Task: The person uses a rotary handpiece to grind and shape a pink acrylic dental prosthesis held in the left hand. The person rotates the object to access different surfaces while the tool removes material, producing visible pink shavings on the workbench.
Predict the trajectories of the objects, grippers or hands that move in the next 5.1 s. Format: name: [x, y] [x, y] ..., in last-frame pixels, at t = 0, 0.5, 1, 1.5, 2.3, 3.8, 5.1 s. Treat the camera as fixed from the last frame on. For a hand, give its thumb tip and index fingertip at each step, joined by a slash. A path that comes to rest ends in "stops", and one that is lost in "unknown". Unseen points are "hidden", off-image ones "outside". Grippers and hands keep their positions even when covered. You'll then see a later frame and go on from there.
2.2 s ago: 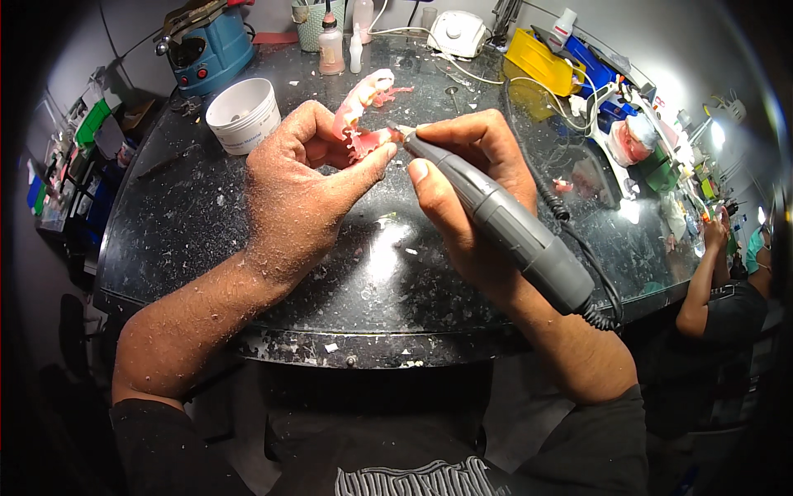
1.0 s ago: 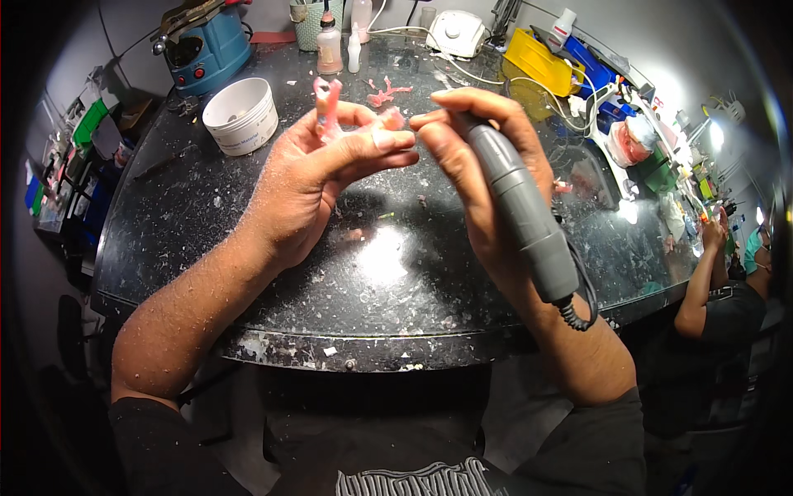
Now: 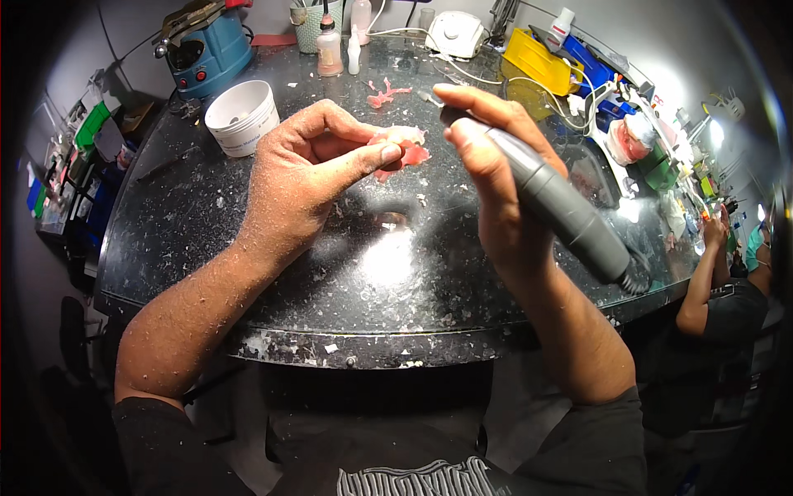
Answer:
pink acrylic denture: [400, 148] [382, 149] [382, 149] [382, 142] [392, 126] [411, 142] [392, 121]
gray rotary handpiece: [545, 196] [490, 227] [489, 227] [486, 233] [507, 222] [544, 166] [539, 187]
left hand: [389, 150]/[380, 143] [378, 153]/[349, 148] [376, 153]/[352, 148] [379, 153]/[351, 150] [379, 150]/[350, 152] [393, 163]/[384, 148] [379, 139]/[368, 124]
right hand: [444, 136]/[447, 94] [399, 185]/[415, 136] [396, 190]/[412, 142] [396, 187]/[412, 139] [420, 164]/[445, 125] [456, 126]/[457, 84] [452, 129]/[454, 115]

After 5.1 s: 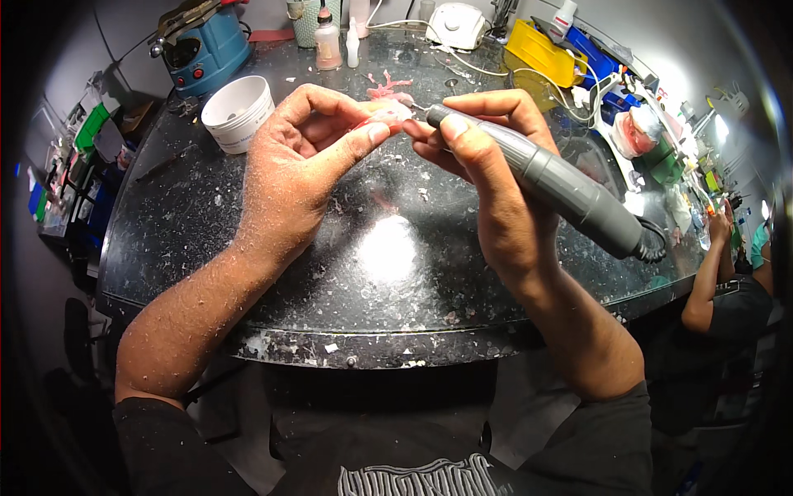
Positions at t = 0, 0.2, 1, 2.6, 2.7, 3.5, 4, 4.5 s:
gray rotary handpiece: [545, 180] [543, 179] [538, 184] [531, 188] [530, 188] [528, 190] stops
left hand: [377, 131]/[366, 116] [379, 138]/[369, 125] [379, 140]/[365, 132] stops
right hand: [453, 120]/[455, 105] [445, 126]/[450, 112] [439, 133]/[443, 113] [429, 143]/[436, 120] [429, 143]/[436, 120] unknown

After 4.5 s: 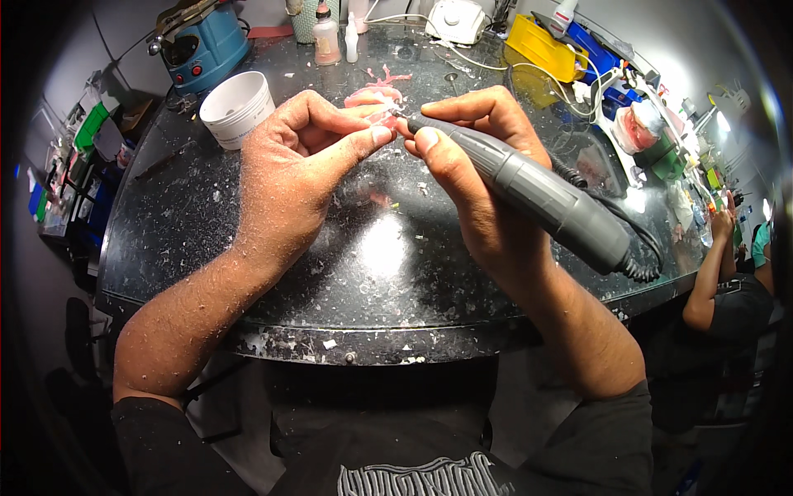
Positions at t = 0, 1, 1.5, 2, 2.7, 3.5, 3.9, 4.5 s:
gray rotary handpiece: [525, 188] [520, 191] [528, 187] [523, 188] [515, 196] [506, 202] [502, 208] [508, 210]
left hand: [381, 138]/[365, 130] [382, 137]/[365, 133] [383, 130]/[369, 119] [385, 143]/[370, 132] [379, 136]/[357, 111] [378, 133]/[360, 106] [382, 134]/[363, 102] [389, 135]/[365, 98]
right hand: [424, 144]/[432, 118] [419, 144]/[429, 119] [431, 127]/[443, 103] [427, 136]/[436, 112] [405, 151]/[421, 122] [403, 158]/[420, 121] [404, 159]/[419, 121] [414, 152]/[435, 115]

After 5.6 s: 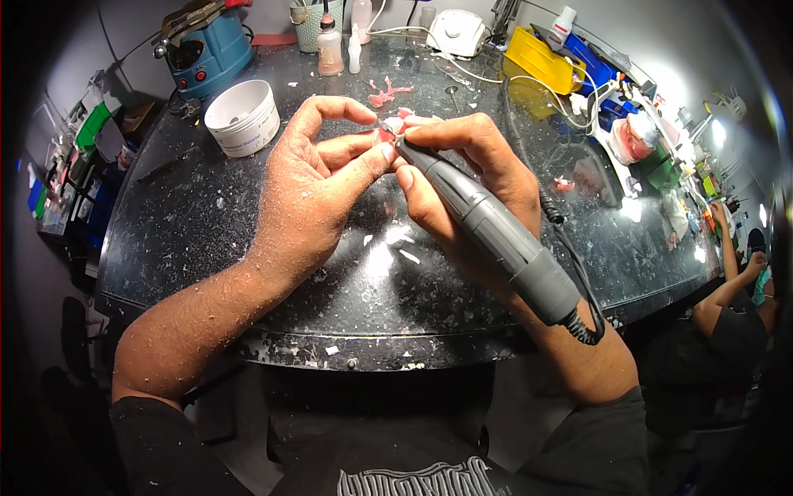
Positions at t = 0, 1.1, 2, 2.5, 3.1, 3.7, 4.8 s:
gray rotary handpiece: [496, 228] [542, 187] [543, 188] [539, 189] [532, 190] [529, 191] [511, 213]
left hand: [391, 152]/[371, 113] [380, 140]/[378, 115] [390, 153]/[386, 122] [392, 157]/[389, 125] [388, 159]/[385, 128] stops
right hand: [413, 169]/[429, 136] [448, 137]/[453, 124] [444, 140]/[449, 135] [438, 147]/[447, 136] [432, 150]/[440, 137] [430, 154]/[432, 138] [413, 173]/[427, 140]

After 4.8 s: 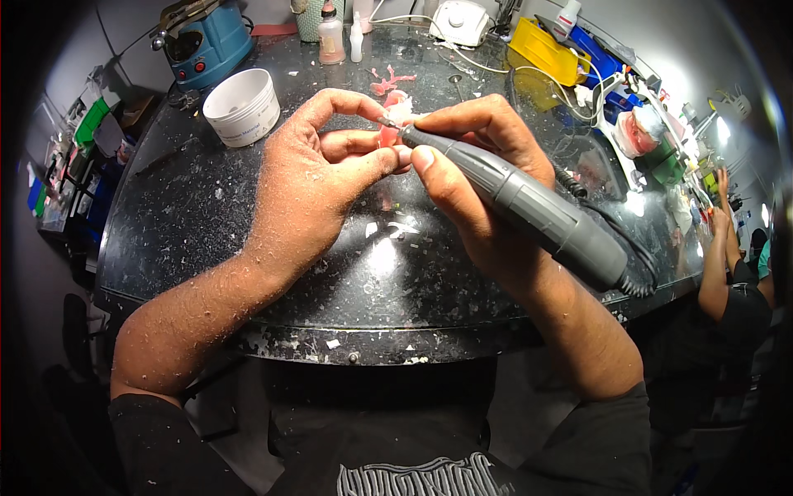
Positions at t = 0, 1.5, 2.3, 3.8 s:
pink acrylic denture: [395, 120] [412, 117] [408, 114] [399, 106]
gray rotary handpiece: [520, 203] [515, 210] [550, 196] [522, 217]
left hand: [398, 148]/[385, 118] [418, 194]/[416, 87] [386, 144]/[391, 107] [388, 126]/[385, 117]
right hand: [419, 161]/[433, 128] [421, 146]/[447, 92] [451, 140]/[464, 79] [429, 171]/[443, 117]

